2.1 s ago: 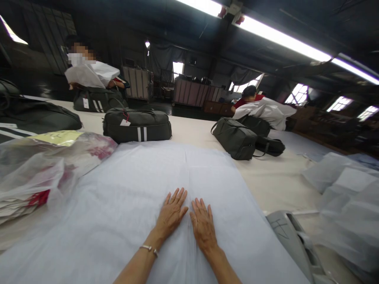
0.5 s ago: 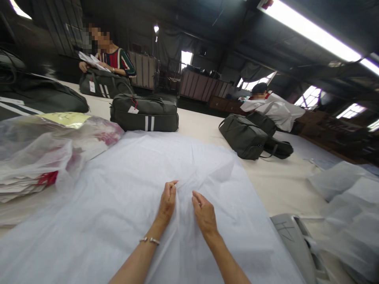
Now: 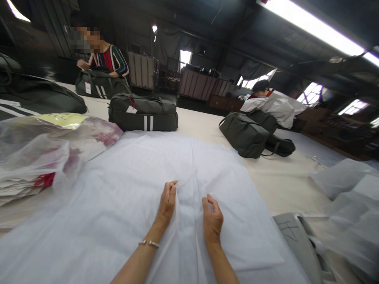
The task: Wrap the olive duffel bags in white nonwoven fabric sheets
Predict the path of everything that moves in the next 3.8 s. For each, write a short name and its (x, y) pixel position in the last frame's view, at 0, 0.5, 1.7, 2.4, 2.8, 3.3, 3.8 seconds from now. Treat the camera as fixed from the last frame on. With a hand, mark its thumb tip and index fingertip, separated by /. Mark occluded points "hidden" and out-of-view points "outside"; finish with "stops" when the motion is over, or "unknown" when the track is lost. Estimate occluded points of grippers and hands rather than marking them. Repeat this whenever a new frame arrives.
left hand: (174, 186)/(176, 185) (170, 185)/(172, 184) (187, 190)/(188, 184) (174, 196)/(174, 183) (173, 202)/(173, 188) (171, 209)/(173, 194) (174, 207)/(175, 191)
right hand: (205, 198)/(203, 198) (180, 204)/(182, 194) (185, 209)/(183, 193) (186, 205)/(183, 193) stops

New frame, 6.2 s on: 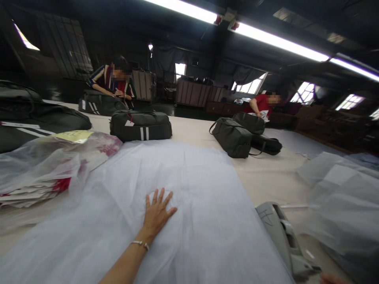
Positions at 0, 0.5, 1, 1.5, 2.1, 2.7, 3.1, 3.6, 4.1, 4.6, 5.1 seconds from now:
white nonwoven fabric sheet: (167, 207) (167, 207) (167, 207) (164, 201) (159, 200) (161, 213) outside outside outside outside outside

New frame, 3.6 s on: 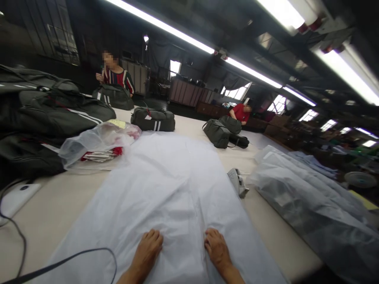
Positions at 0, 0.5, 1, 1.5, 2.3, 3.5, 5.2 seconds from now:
white nonwoven fabric sheet: (166, 201) (162, 205) (162, 206) (163, 205) (171, 192) (174, 190) (161, 217)
left hand: (156, 247)/(162, 245) outside/(141, 273) (136, 256)/(134, 259) outside/(131, 270) (163, 225)/(166, 219) (179, 245)/(185, 220) outside
right hand: (209, 244)/(204, 243) (220, 276)/(222, 265) (219, 252)/(219, 253) (192, 262)/(192, 242) (195, 215)/(191, 214) (221, 226)/(218, 219) outside

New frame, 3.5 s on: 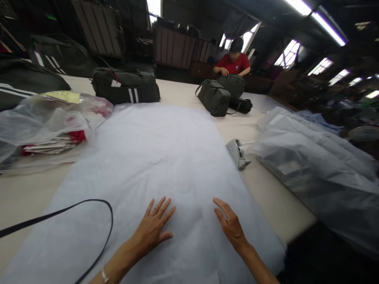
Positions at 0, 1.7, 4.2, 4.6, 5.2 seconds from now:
white nonwoven fabric sheet: (157, 177) (143, 205) (159, 191) stops
left hand: (169, 233)/(176, 208) outside unknown
right hand: (217, 210)/(213, 201) outside (244, 156)/(246, 153) unknown

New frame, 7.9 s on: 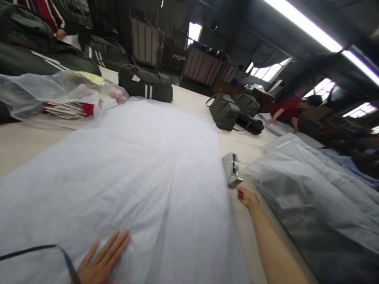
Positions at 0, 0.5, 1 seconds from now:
right hand: (239, 183)/(238, 186) (181, 264)/(181, 265) outside

